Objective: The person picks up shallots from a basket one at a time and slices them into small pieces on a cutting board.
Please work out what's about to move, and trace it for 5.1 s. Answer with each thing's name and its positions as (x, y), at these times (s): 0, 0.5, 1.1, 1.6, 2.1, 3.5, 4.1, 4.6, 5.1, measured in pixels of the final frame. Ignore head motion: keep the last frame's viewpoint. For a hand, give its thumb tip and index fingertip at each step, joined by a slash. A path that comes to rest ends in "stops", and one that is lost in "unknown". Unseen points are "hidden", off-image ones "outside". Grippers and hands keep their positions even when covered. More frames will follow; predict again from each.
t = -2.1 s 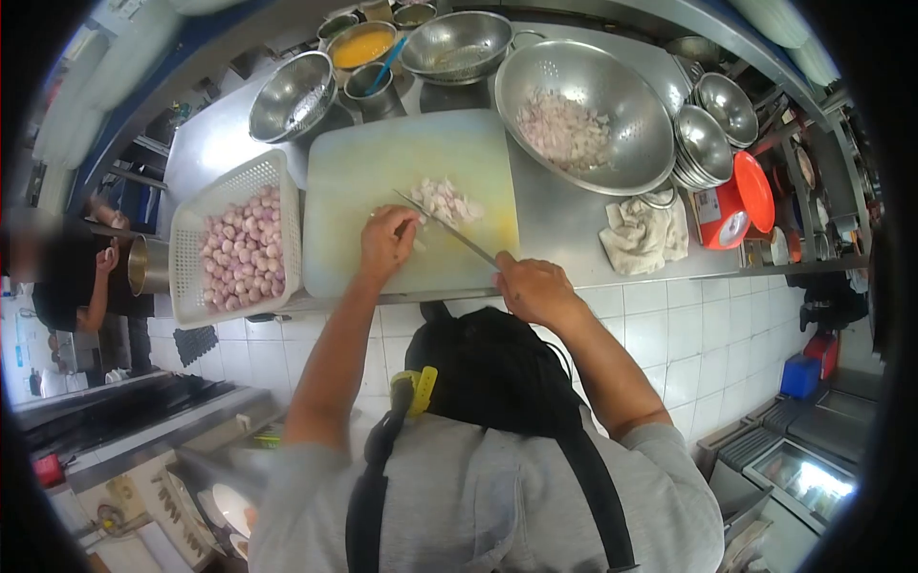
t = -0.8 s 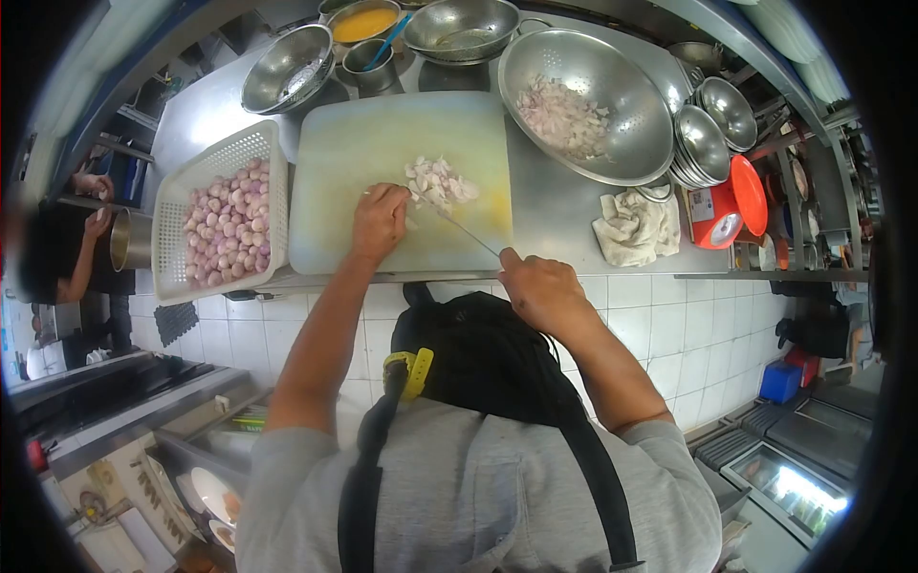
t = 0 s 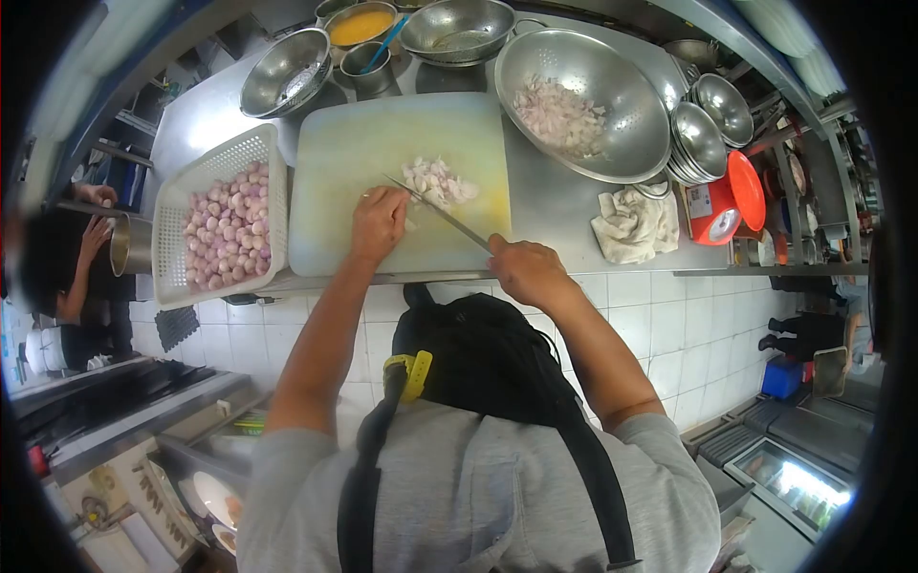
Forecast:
left hand: (403, 198)/(405, 196) (404, 201)/(405, 199) (403, 200)/(404, 198) (403, 200)/(404, 198) (402, 201)/(403, 199) (416, 156)/(410, 147) (396, 216)/(394, 208) (401, 203)/(402, 200) (401, 203)/(402, 200)

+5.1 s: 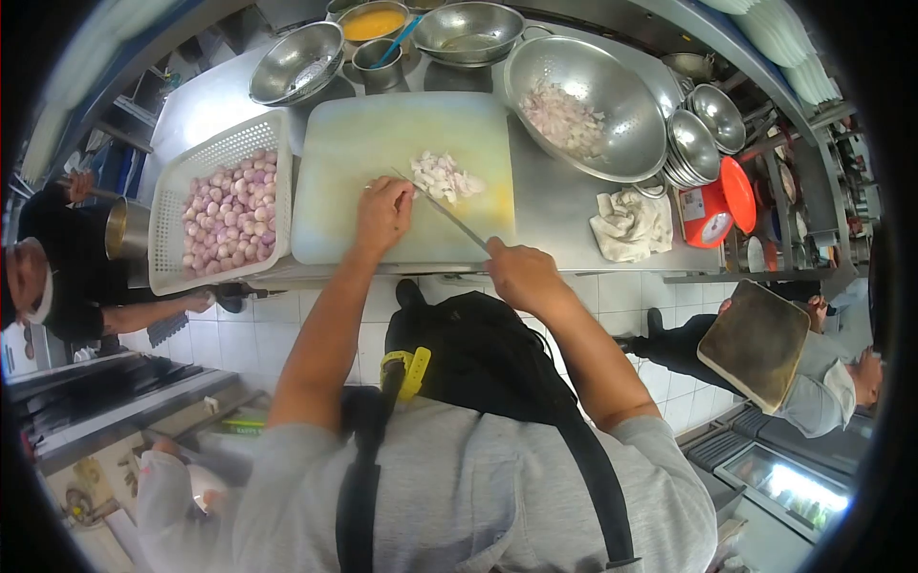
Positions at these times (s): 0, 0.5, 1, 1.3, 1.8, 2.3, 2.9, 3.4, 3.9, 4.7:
left hand: (408, 194)/(410, 191) (406, 195)/(407, 191) (403, 195)/(405, 192) (402, 196)/(406, 193) (403, 199)/(407, 194) (401, 199)/(405, 196) (401, 200)/(405, 196) (400, 202)/(403, 198) (305, 185)/(300, 167) (265, 232)/(254, 220)
right hand: (489, 265)/(500, 258) (491, 268)/(501, 261) (490, 266)/(498, 258) (490, 267)/(498, 258) (488, 269)/(498, 262) (493, 274)/(504, 266) (492, 273)/(505, 267) (490, 271)/(501, 265) (494, 262)/(503, 255) (490, 242)/(500, 236)

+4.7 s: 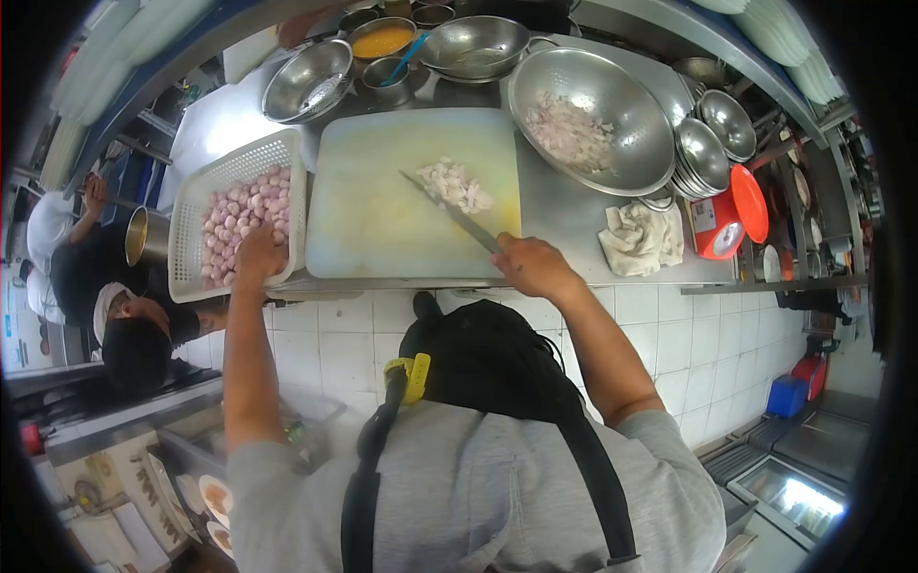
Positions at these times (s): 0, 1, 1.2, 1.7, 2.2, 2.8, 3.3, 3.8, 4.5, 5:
left hand: (281, 246)/(270, 234) (419, 213)/(412, 185) (412, 216)/(406, 188) (415, 212)/(415, 198) (413, 209)/(413, 200) stops
right hand: (495, 258)/(506, 252) (500, 264)/(510, 257) (499, 264)/(509, 257) (507, 273)/(517, 268) (515, 280)/(526, 271) (494, 268)/(505, 265) (507, 274)/(518, 268) (504, 275)/(515, 269) (496, 267)/(505, 260) (496, 273)/(506, 266)

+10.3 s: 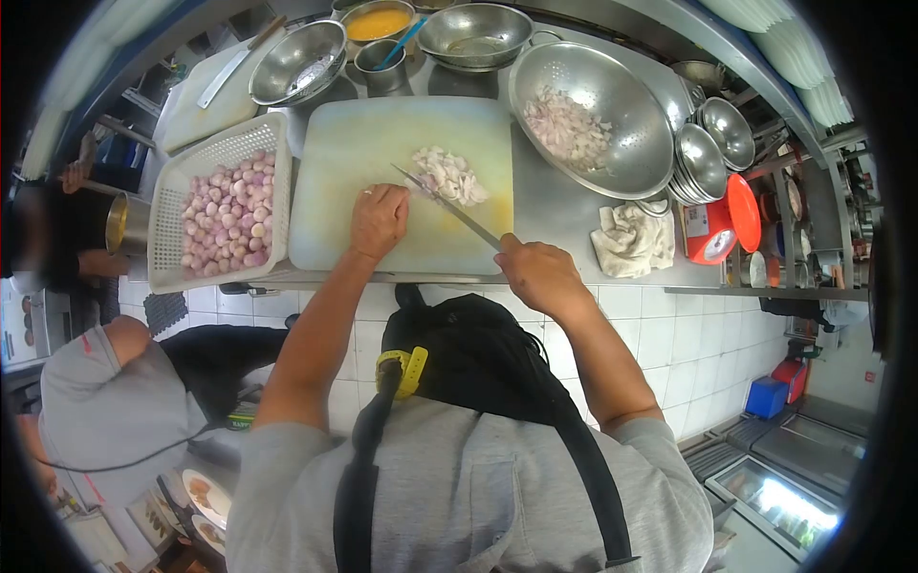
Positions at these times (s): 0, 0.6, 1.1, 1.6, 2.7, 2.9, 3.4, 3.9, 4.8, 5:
kitchen knife: (459, 215) (482, 199) (445, 224) (454, 215) (450, 222) (446, 216) (453, 225) (450, 221) stops
pink peeled shallot: hidden hidden (393, 210) (410, 195) (413, 194) (412, 193) (410, 194) (411, 193) (401, 196) (406, 201)
left hand: (404, 198)/(406, 195) (434, 184)/(426, 176) (397, 217)/(390, 209) (411, 195)/(411, 192) (406, 195)/(407, 194) (405, 193)/(409, 192) (404, 194)/(407, 193) (404, 196)/(407, 197) stops
right hand: (502, 261)/(514, 258) (516, 251)/(527, 252) (480, 263)/(492, 263) (488, 260)/(500, 258) (488, 270)/(500, 266) (485, 264)/(497, 260) (493, 276)/(504, 271) (489, 269)/(501, 264) (493, 255)/(505, 254) (490, 261)/(501, 256)

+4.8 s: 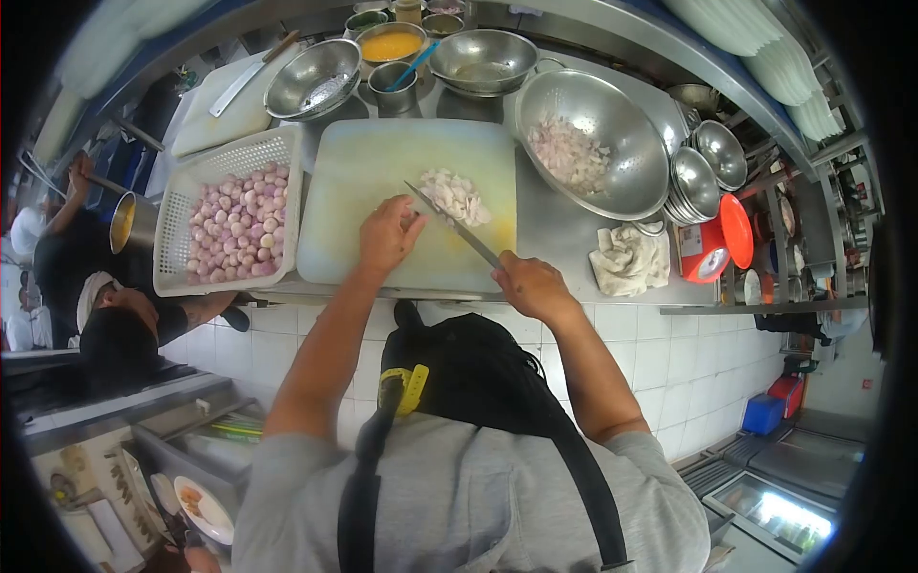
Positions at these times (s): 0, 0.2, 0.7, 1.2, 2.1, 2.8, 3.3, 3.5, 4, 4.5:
right hand: (498, 273)/(509, 272) (494, 278)/(504, 274) (504, 286)/(514, 281) (490, 273)/(500, 269) (502, 290)/(513, 284) (494, 277)/(501, 273) (504, 293)/(514, 287) (487, 277)/(497, 272) (503, 291)/(514, 285) (492, 268)/(503, 265)

